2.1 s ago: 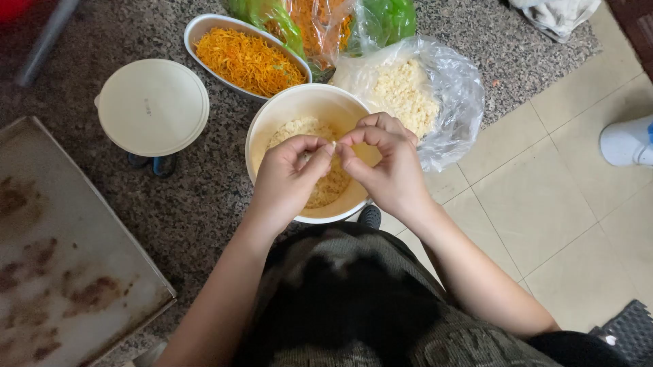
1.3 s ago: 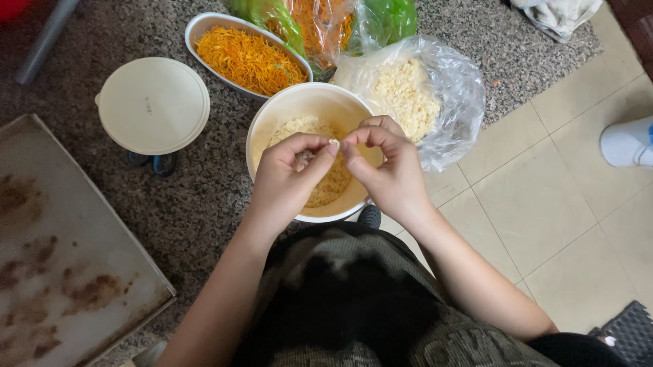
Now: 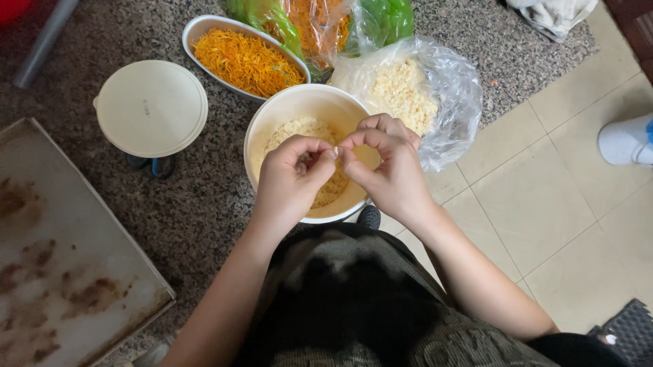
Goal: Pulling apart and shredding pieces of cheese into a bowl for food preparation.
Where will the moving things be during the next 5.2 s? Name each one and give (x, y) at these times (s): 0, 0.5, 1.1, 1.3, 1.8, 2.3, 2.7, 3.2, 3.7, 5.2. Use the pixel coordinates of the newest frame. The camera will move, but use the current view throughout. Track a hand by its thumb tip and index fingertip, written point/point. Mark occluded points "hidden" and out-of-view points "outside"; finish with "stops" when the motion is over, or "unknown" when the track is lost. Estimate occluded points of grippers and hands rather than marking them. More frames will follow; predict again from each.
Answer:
small clump of white cheese: (335, 152) (333, 142) (309, 148) (315, 152) (328, 148) (322, 151) (326, 150) (312, 159) (314, 155) (330, 151)
left hand: (332, 155)/(334, 152) (323, 152)/(327, 151) (300, 145)/(314, 116) (307, 151)/(316, 117) (326, 155)/(321, 121) (319, 154)/(319, 126) (322, 153)/(323, 127) (296, 130)/(317, 118) (306, 137)/(313, 115) (326, 160)/(310, 128)
right hand: (341, 153)/(345, 151) (381, 121)/(380, 121) (341, 145)/(344, 143) (325, 153)/(332, 150) (335, 151)/(337, 147) (359, 135)/(359, 135) (348, 141)/(350, 140) (343, 142)/(346, 138) (320, 169)/(323, 160) (343, 151)/(344, 149)

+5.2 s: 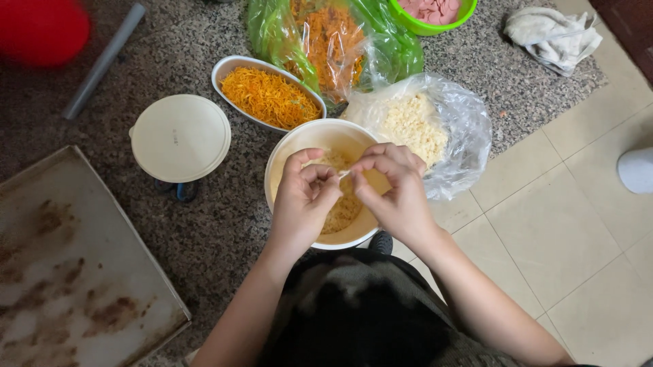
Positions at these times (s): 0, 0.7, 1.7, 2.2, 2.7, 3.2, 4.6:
small clump of white cheese: (341, 175) (360, 161) (338, 179) (335, 179) (331, 180) hidden hidden
left hand: (337, 183)/(322, 154) (312, 162)/(324, 150) (334, 185)/(326, 153) (329, 183)/(325, 155) (327, 184)/(326, 157) (320, 166)/(321, 147) (341, 166)/(347, 146)
right hand: (353, 176)/(353, 173) (360, 171)/(361, 158) (341, 181)/(345, 179) (345, 178)/(346, 176) (370, 161)/(367, 161) (357, 167)/(348, 164) (412, 134)/(424, 115)

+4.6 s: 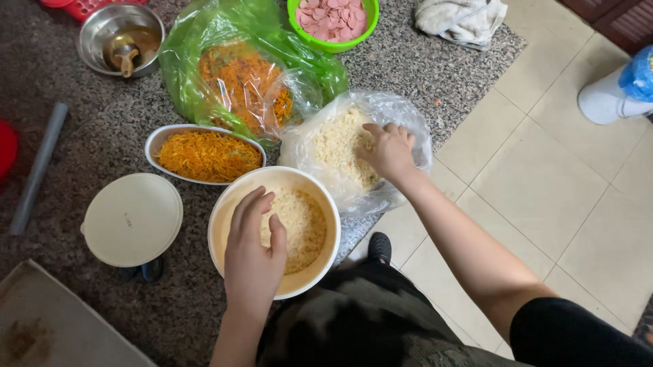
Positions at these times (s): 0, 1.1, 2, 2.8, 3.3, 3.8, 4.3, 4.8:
left hand: (273, 219)/(274, 197) (271, 221)/(276, 204) (257, 214)/(263, 185) (271, 208)/(271, 191) (263, 212)/(259, 193) (280, 220)/(271, 198) (269, 202)/(269, 195) (258, 215)/(253, 193)
right hand: (357, 149)/(363, 127) (357, 113)/(361, 108) (273, 216)/(272, 207) (275, 204)/(278, 202) (283, 198)/(283, 199) (286, 222)/(292, 219) (288, 219)/(293, 219) (262, 223)/(267, 217)

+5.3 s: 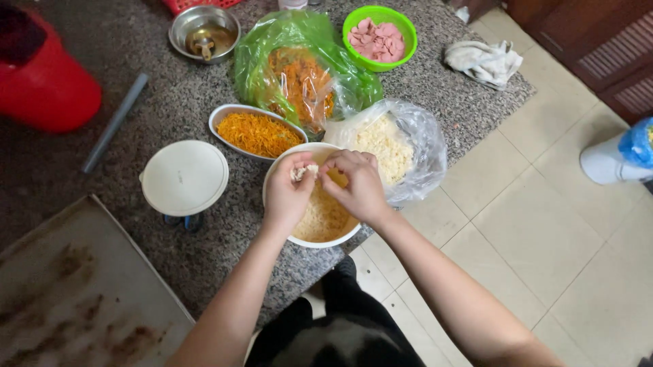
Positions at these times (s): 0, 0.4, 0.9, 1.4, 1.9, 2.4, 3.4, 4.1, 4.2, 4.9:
larger clump of white cheese: (303, 172) (317, 171) (318, 171) (315, 176) (308, 174) (319, 177) (314, 179) (318, 180) stops
left hand: (309, 171)/(308, 151) (326, 170)/(321, 152) (317, 172)/(315, 158) (330, 170)/(328, 167) (317, 165)/(318, 162) (334, 174)/(332, 171) stops
right hand: (320, 177)/(324, 173) (337, 170)/(339, 169) (348, 169)/(348, 171) (335, 164)/(336, 169) (338, 168)/(339, 171) (336, 168)/(339, 173) (339, 173)/(338, 166) (341, 166)/(342, 167) (340, 166)/(341, 168) (336, 167)/(338, 167)

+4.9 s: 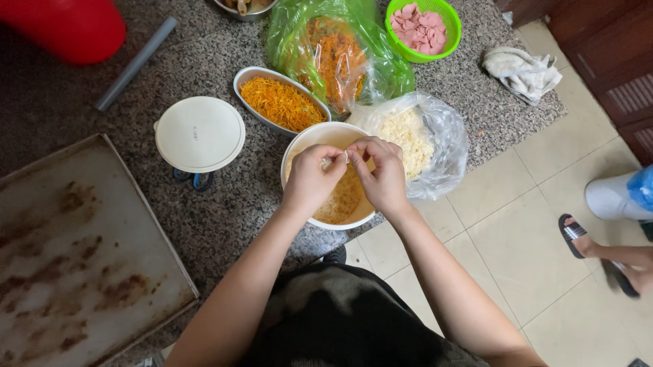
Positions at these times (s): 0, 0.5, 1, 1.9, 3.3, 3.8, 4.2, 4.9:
left hand: (345, 158)/(342, 156) (346, 158)/(342, 156) (342, 157)/(340, 154) (338, 154)/(337, 152) (343, 146)/(336, 134) (330, 156)/(334, 128) (331, 163)/(332, 126) (343, 150)/(343, 147)
right hand: (348, 151)/(350, 152) (349, 151)/(349, 148) (346, 154)/(347, 157) (353, 150)/(353, 152) (350, 155)/(350, 145) (339, 162)/(341, 154) (339, 158)/(340, 151) (351, 148)/(351, 147)

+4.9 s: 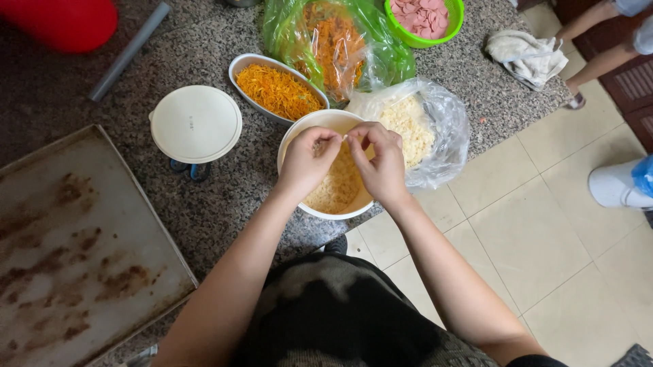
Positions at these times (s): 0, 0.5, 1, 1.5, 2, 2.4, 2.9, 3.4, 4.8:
left hand: (342, 141)/(341, 137) (343, 145)/(341, 142) (340, 147)/(337, 144) (334, 143)/(332, 140) (340, 144)/(337, 136) (317, 119)/(332, 123) (331, 140)/(335, 122) (320, 138)/(329, 127) (337, 144)/(339, 132)
right hand: (350, 138)/(350, 137) (344, 140)/(344, 138) (344, 144)/(345, 143) (351, 138)/(350, 142) (345, 145)/(345, 132) (334, 155)/(337, 145) (339, 154)/(344, 150) (348, 143)/(349, 143) (352, 139)/(352, 138)

